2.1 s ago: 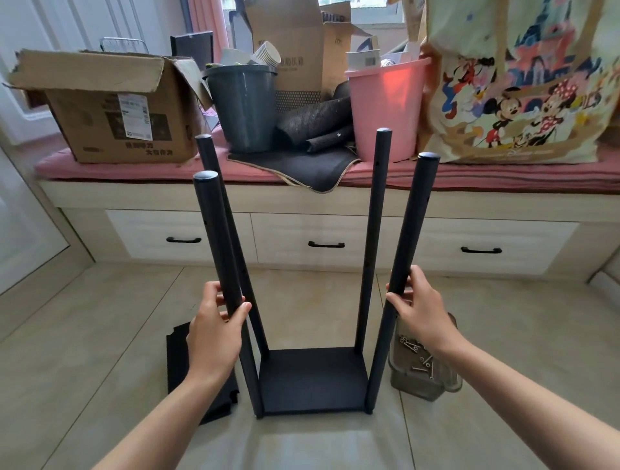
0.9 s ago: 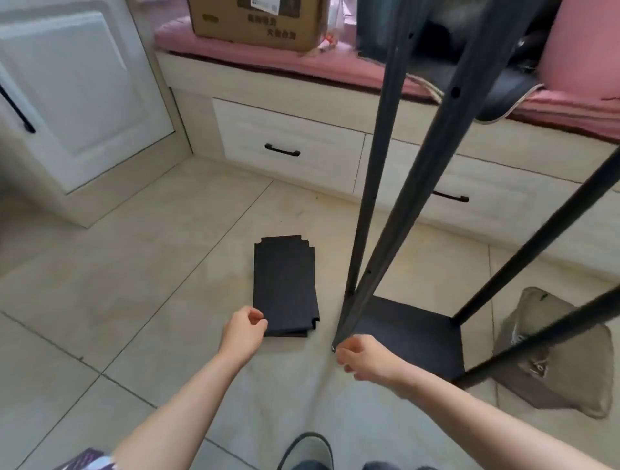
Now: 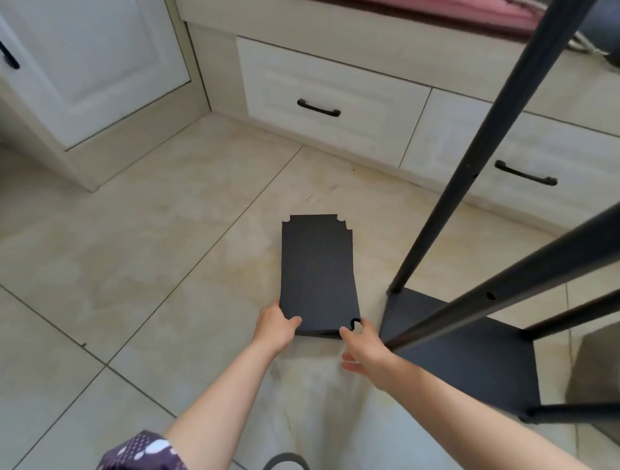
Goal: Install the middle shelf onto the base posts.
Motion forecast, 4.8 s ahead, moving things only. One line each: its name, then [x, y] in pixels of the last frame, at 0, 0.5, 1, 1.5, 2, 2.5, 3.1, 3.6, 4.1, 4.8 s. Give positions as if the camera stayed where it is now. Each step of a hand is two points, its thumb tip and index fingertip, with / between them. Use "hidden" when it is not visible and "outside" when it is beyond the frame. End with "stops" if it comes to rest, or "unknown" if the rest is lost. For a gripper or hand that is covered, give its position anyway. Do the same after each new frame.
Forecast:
black notched shelf board: [319, 274] [314, 277] [308, 275] [288, 314] hidden hidden hidden hidden hidden hidden
left hand: [295, 318]/[289, 307] [281, 307]/[272, 307] [273, 308]/[273, 302] [219, 266]/[235, 269] [121, 108]/[192, 125] unknown
right hand: [342, 327]/[349, 319] [338, 320]/[345, 325] [332, 322]/[329, 316] [364, 339]/[350, 317] unknown

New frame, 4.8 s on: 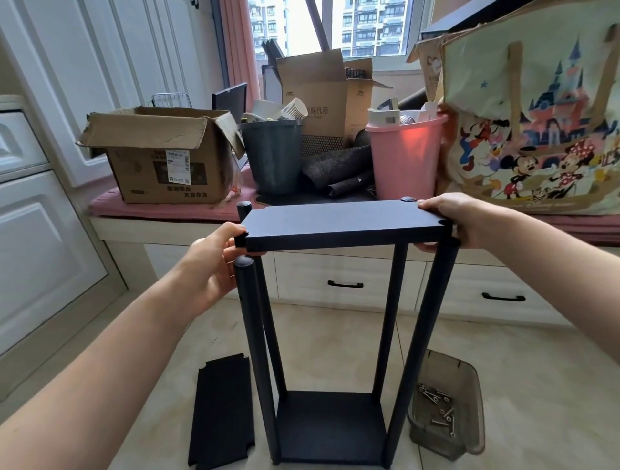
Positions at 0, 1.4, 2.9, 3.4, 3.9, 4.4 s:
black notched shelf board: [343, 222] [338, 276] [336, 336] [338, 337] [342, 341] [344, 343]
left hand: [246, 228]/[255, 234] [258, 289]/[273, 293] [263, 342]/[271, 348] [280, 316]/[270, 300] [288, 329]/[285, 300] [288, 327]/[286, 301]
right hand: [416, 209]/[414, 218] [400, 254]/[398, 267] [395, 318]/[391, 326] [396, 319]/[391, 323] [399, 323]/[393, 326] [403, 325]/[397, 329]

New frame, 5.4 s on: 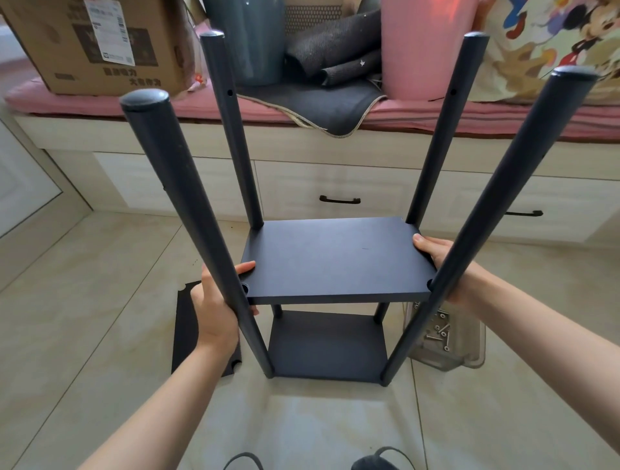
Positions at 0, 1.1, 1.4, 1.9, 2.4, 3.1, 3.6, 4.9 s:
black four-post rack frame: [327, 344] [329, 344] [326, 336] [325, 345] [333, 350] [340, 371] [337, 359] [332, 346]
black notched shelf board: [335, 259] [338, 262] [331, 252] [316, 251] [316, 252] [317, 250] [313, 239] [314, 246]
left hand: [209, 262]/[254, 267] [218, 273]/[254, 255] [219, 249]/[247, 257] [307, 284]/[305, 292] [342, 298]/[282, 257] [381, 333]/[384, 280] [367, 319]/[375, 270] [324, 276]/[309, 262]
right hand: [411, 235]/[404, 243] [416, 239]/[405, 248] [414, 244]/[403, 251] [397, 256]/[378, 262] [387, 264]/[380, 259] [385, 262]/[381, 260] [377, 257]/[373, 253] [376, 262]/[371, 257]

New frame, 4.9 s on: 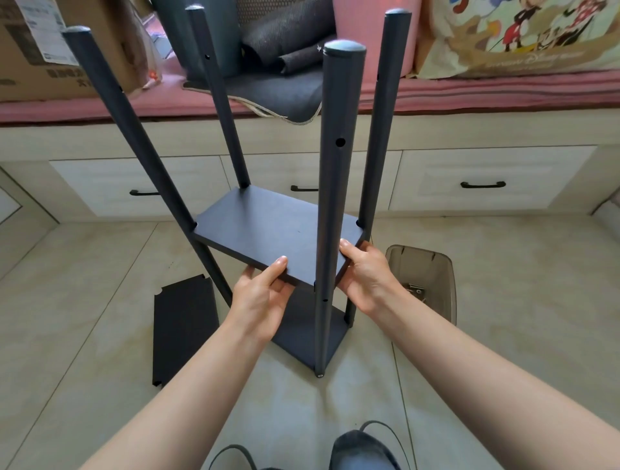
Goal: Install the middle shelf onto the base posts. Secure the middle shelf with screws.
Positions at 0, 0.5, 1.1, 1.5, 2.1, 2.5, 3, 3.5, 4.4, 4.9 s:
black four-post rack frame: [305, 329] [316, 330] [321, 307] [323, 298] [322, 302] [319, 312] [315, 322] [256, 301] [249, 299] [245, 298]
black notched shelf board: [276, 233] [278, 232] [284, 219] [284, 218] [284, 219] [280, 219] [275, 223] [274, 223] [269, 225] [269, 224]
silver screw: hidden hidden hidden hidden hidden [380, 282] [338, 292] [335, 293] [332, 288] [330, 286]
left hand: [286, 261]/[273, 250] [302, 262]/[309, 244] [309, 243]/[310, 232] [307, 241]/[309, 231] [310, 243]/[300, 231] [312, 252]/[290, 236] [308, 254]/[277, 242] [309, 256]/[275, 241] stops
right hand: [337, 242]/[335, 238] [346, 242]/[336, 242] [411, 304]/[407, 303] [406, 306]/[402, 307] [385, 301]/[387, 301] [385, 282]/[388, 280] [343, 307]/[349, 304] [338, 308]/[341, 306] [335, 294]/[337, 293] [333, 293]/[335, 290]

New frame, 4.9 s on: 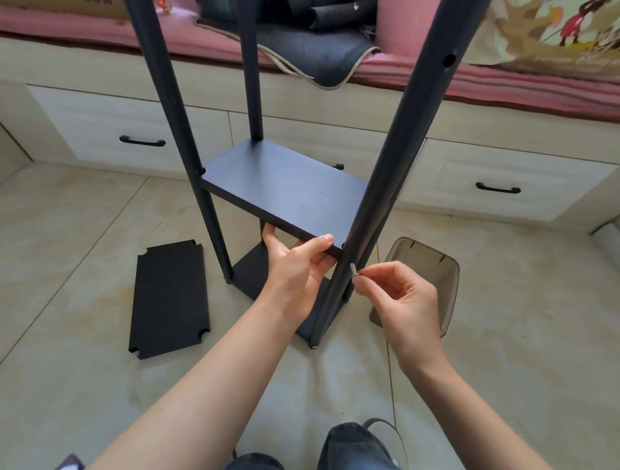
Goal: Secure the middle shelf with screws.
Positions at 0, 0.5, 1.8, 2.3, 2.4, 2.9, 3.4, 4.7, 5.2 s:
black four-post rack frame: [252, 271] [251, 278] [254, 280] [253, 280] [253, 279] [312, 306] [319, 315] [321, 322] [311, 357]
black notched shelf board: [289, 192] [287, 195] [286, 196] [285, 196] [285, 195] [285, 194] [294, 191] [296, 194] [230, 212]
left hand: [332, 239]/[289, 210] [335, 245]/[290, 213] [337, 243]/[295, 215] [337, 245]/[297, 214] [336, 245]/[298, 215] [322, 243]/[244, 213] [362, 270]/[356, 219] [360, 269]/[368, 207] [313, 277]/[312, 203]
right hand: [355, 278]/[360, 276] [360, 283]/[364, 281] [362, 270]/[366, 270] [357, 267]/[390, 235] [354, 273]/[385, 222] [354, 276]/[386, 206] [361, 273]/[358, 237] [371, 214]/[359, 219] [325, 202]/[321, 210]

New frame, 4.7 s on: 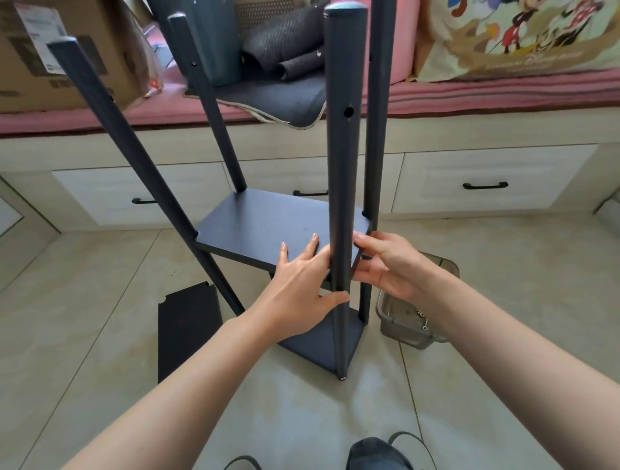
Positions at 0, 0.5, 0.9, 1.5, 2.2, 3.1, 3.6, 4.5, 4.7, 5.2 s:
black four-post rack frame: [320, 341] [308, 373] [286, 376] [307, 338] [322, 325] [328, 317] [326, 315] [264, 332] [226, 337] [235, 343]
black notched shelf board: [281, 231] [222, 258] [163, 274] [176, 260] [205, 250] [219, 245] [217, 245] [104, 279] [59, 296] [67, 340]
translucent gray plastic screw container: [417, 305] [417, 305] [417, 305] [417, 305] [421, 303] [416, 331] stops
left hand: [346, 287]/[345, 231] [298, 302]/[288, 239] [253, 305]/[239, 263] [266, 258]/[245, 211] [288, 248]/[271, 212] [303, 246]/[287, 222] [300, 247]/[286, 218] [195, 269]/[172, 227] [125, 288]/[104, 251] [66, 342]/[64, 319]
right hand: [350, 236]/[342, 242] [300, 236]/[301, 242] [248, 240]/[259, 236] [384, 258]/[377, 255] [383, 331]/[384, 327] [410, 327]/[402, 329] [399, 324]/[396, 330] [341, 281]/[336, 276] [285, 275]/[280, 272] [232, 289]/[228, 285]

